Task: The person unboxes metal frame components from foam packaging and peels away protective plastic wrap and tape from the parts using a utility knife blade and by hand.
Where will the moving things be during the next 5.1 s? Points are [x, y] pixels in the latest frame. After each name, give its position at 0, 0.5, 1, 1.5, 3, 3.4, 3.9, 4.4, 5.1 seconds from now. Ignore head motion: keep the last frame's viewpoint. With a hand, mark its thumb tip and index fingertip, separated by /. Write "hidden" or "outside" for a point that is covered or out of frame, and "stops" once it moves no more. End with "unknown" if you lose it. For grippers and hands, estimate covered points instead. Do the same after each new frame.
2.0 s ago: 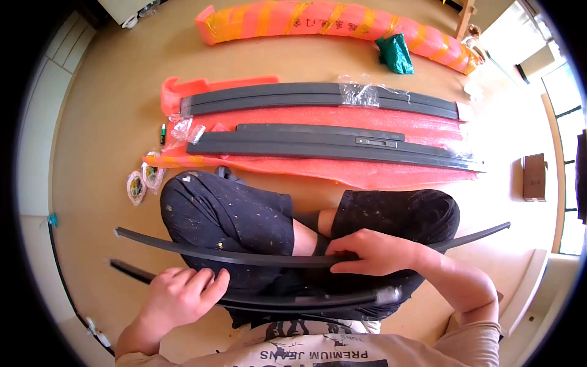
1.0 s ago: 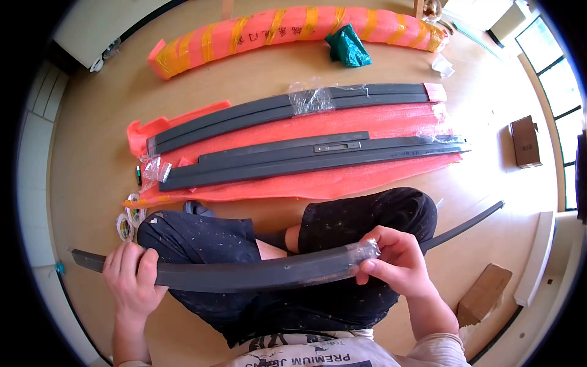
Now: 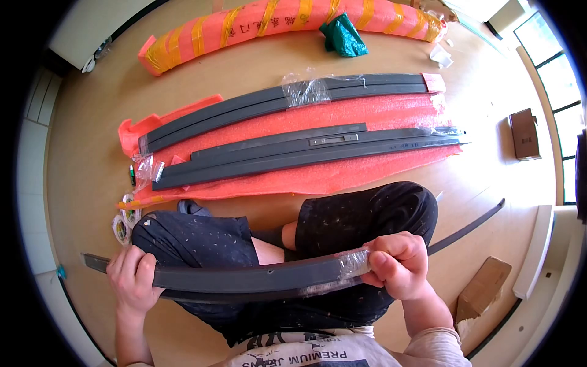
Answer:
short dark gray metal frame bar: [225, 280] [227, 262] [231, 256] [224, 258] [270, 285] [271, 285] [265, 276] [234, 269] [259, 252]
small clear plastic end wrap: [355, 263] [342, 242] [337, 239] [399, 245] hidden [386, 264] [361, 243] hidden hidden
small clear plastic end wrap: [89, 261] [97, 257] [116, 254] [119, 256] hidden hidden hidden [95, 259] [150, 246]
left hand: [164, 268]/[148, 258] [182, 264]/[164, 250] [202, 266]/[173, 252] [198, 266]/[167, 254] [191, 312]/[170, 298] [190, 311]/[175, 300] [190, 306]/[169, 293] [257, 288]/[223, 268] [139, 239]/[146, 257]
right hand: [372, 253]/[381, 275] [353, 236]/[358, 253] [351, 226]/[352, 245] [403, 225]/[406, 239] [352, 271]/[368, 242] [384, 258]/[363, 229] [372, 252]/[354, 220] [411, 227]/[399, 239] [463, 208]/[457, 221]

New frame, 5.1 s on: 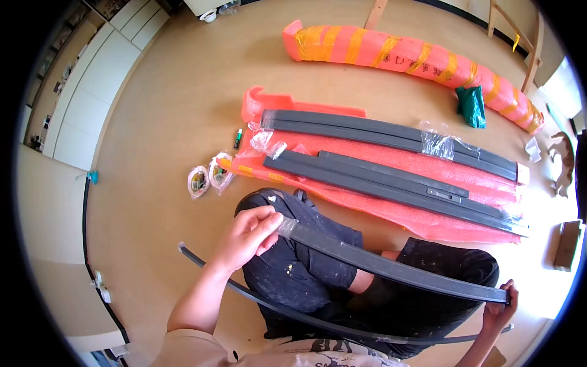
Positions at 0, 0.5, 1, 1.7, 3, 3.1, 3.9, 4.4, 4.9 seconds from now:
short dark gray metal frame bar: [390, 269] [387, 272] [392, 269] [393, 279] [421, 291] [418, 293] [414, 305] [420, 283] [421, 272]
small clear plastic end wrap: [287, 227] [287, 238] [299, 233] [298, 246] [326, 273] [324, 275] [321, 291] [193, 218] hidden
left hand: [278, 215]/[272, 235] [277, 219]/[276, 238] [287, 226]/[290, 229] [288, 238]/[290, 234] [321, 265]/[311, 278] [319, 266]/[312, 279] [309, 274]/[298, 285] [189, 203]/[192, 207] [323, 264]/[324, 241]
right hand: [515, 285]/[508, 293] [517, 283]/[510, 289] [515, 284]/[511, 288] [516, 285]/[512, 282] [525, 286]/[524, 275] [526, 288]/[525, 277] [519, 289]/[517, 280] [523, 291]/[523, 282] [526, 287]/[525, 277]

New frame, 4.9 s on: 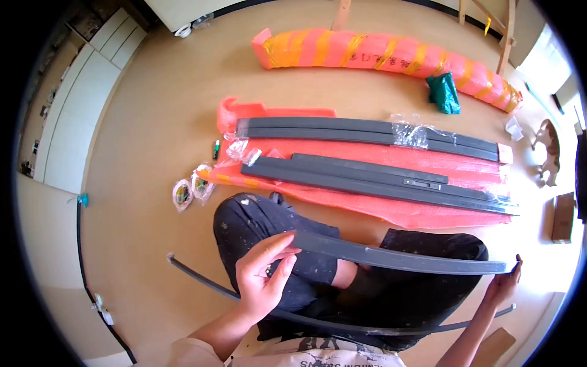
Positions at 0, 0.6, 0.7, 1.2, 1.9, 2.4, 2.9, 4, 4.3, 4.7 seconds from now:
short dark gray metal frame bar: [404, 261] [373, 141] [373, 145] [371, 161] stops
taped bundle of long dark gray frame profiles: [381, 132] [381, 132] [381, 132] [381, 132] [381, 132] [381, 132] [381, 132] [395, 133] [393, 129] [367, 192]
long dark gray frame profiles with latch: [393, 187] [393, 187] [393, 187] [393, 187] [395, 186] [396, 193] [416, 191] [397, 193] stops
crinkled clear plastic wrap band: [410, 134] [410, 134] [410, 134] [410, 134] [410, 134] [410, 134] [410, 134] [411, 129] [408, 123] [382, 184]
small pink foam end cap: [504, 154] [504, 154] [504, 154] [504, 154] [504, 154] [504, 154] [504, 154] [505, 145] [504, 140] [491, 153]
left hand: [293, 258]/[290, 235] [276, 126]/[273, 124] [283, 132]/[279, 128] [296, 153]/[294, 147] [283, 169]/[285, 152] [271, 187]/[273, 161] [277, 173]/[283, 147] [391, 139]/[389, 119] [381, 139]/[384, 111] [274, 212]/[286, 163]
right hand: [521, 264]/[519, 255] [485, 162]/[481, 153] [466, 156]/[461, 153] [448, 164]/[447, 158] [456, 183]/[458, 182] [454, 212]/[460, 187] [466, 204]/[472, 199] [487, 143]/[480, 144] [503, 147]/[500, 144] [534, 178]/[530, 175]

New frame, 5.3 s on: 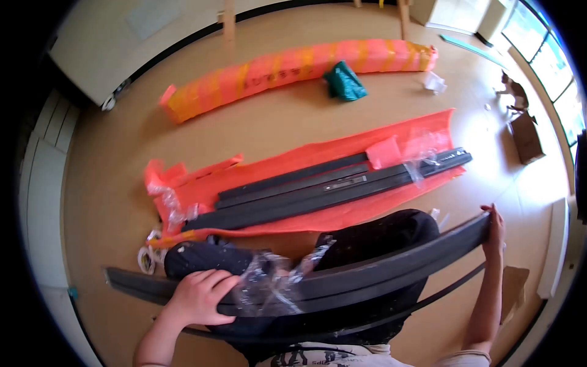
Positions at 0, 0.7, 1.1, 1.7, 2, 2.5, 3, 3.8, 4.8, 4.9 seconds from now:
taped bundle of long dark gray frame profiles: [298, 293] [322, 315] [317, 315] [290, 287] [286, 280] [293, 290] [307, 289] [317, 288] [312, 286] [311, 292]
crinkled clear plastic wrap band: [271, 284] [310, 308] [326, 298] [298, 328] [278, 333] [296, 264] stops
narrow strip of clear plastic film: hidden hidden hidden [269, 283] [294, 283] [292, 299] [297, 302] [309, 302] [374, 257] [376, 265]
left hand: [236, 315]/[237, 282] [286, 320]/[287, 308] [312, 311]/[304, 300] outside/[286, 363] [280, 365]/[276, 361] [259, 311]/[242, 272] [292, 301]/[285, 283] [308, 303]/[301, 288] [267, 298]/[258, 274] [252, 302]/[236, 274]
right hand: [494, 205]/[484, 209] [364, 310]/[346, 288] [366, 308]/[352, 283] [348, 290]/[340, 251] [350, 286]/[343, 251] [353, 291]/[342, 255] [318, 332]/[316, 315] [313, 302]/[316, 283] [384, 272]/[374, 268] [385, 283]/[374, 277]

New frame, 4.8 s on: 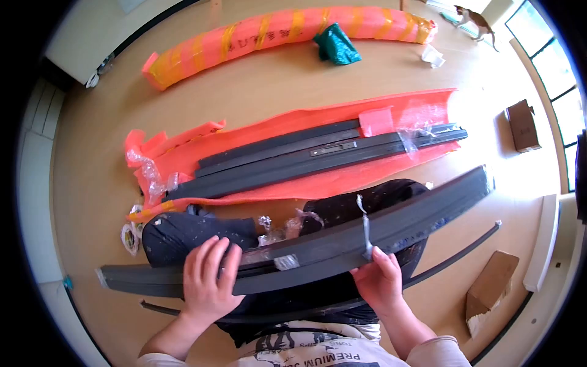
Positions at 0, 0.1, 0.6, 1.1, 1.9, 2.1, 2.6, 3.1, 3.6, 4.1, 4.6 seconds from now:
taped bundle of long dark gray frame profiles: [298, 260] [292, 265] [270, 265] [292, 259] [271, 264] [253, 266] [257, 261] [304, 256] [319, 260] [339, 253] [344, 252]
narrow strip of clear plastic film: [366, 229] [368, 239] [374, 236] [399, 249] hidden hidden hidden hidden hidden hidden hidden
left hand: [247, 275]/[235, 248] [231, 279]/[213, 248] [234, 286]/[215, 246] [234, 282]/[215, 247] [232, 282]/[215, 246] [235, 282]/[213, 244] [243, 286]/[247, 270] [251, 287]/[243, 269] [250, 287]/[245, 267] [262, 282]/[264, 247] [264, 276]/[263, 237]
right hand: [377, 247]/[366, 243] [378, 259]/[366, 252] [351, 269]/[378, 259] [408, 251]/[410, 257] [283, 311]/[279, 297] [286, 310]/[281, 302] [269, 262]/[271, 244] [281, 256]/[280, 240] [418, 209]/[428, 194] [488, 188]/[480, 198] [463, 218]/[459, 217]

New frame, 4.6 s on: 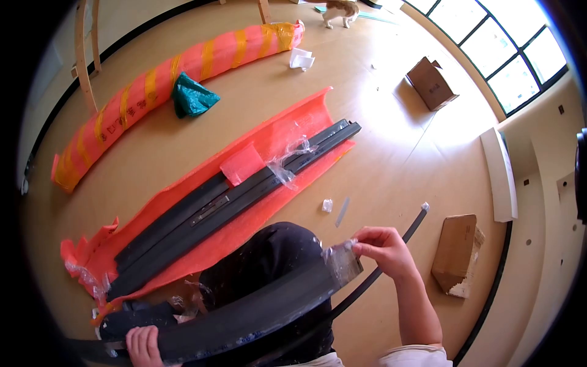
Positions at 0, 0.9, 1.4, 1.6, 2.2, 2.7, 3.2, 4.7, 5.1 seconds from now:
taped bundle of long dark gray frame profiles: [211, 332] [214, 326] [212, 328] [210, 329] [220, 328] [227, 328] [229, 327] [211, 337] [207, 340]
utility knife blade: [342, 211] [342, 214] [347, 207] [346, 208] [369, 242] [359, 268] [359, 267] [329, 306] [325, 303]
left hand: [177, 354]/[155, 328] [176, 352]/[152, 323] [264, 313]/[288, 297] [262, 315]/[290, 297] [327, 346]/[311, 305] [333, 323]/[324, 297] [338, 341]/[308, 296] [331, 323]/[328, 296] [324, 320]/[320, 297]
right hand: [354, 246]/[351, 244] [336, 217]/[351, 214] [348, 211]/[353, 208] [350, 214]/[353, 212] [372, 249]/[370, 247] [364, 268]/[359, 267] [364, 267]/[359, 263] [337, 295]/[323, 291] [339, 288]/[329, 286]

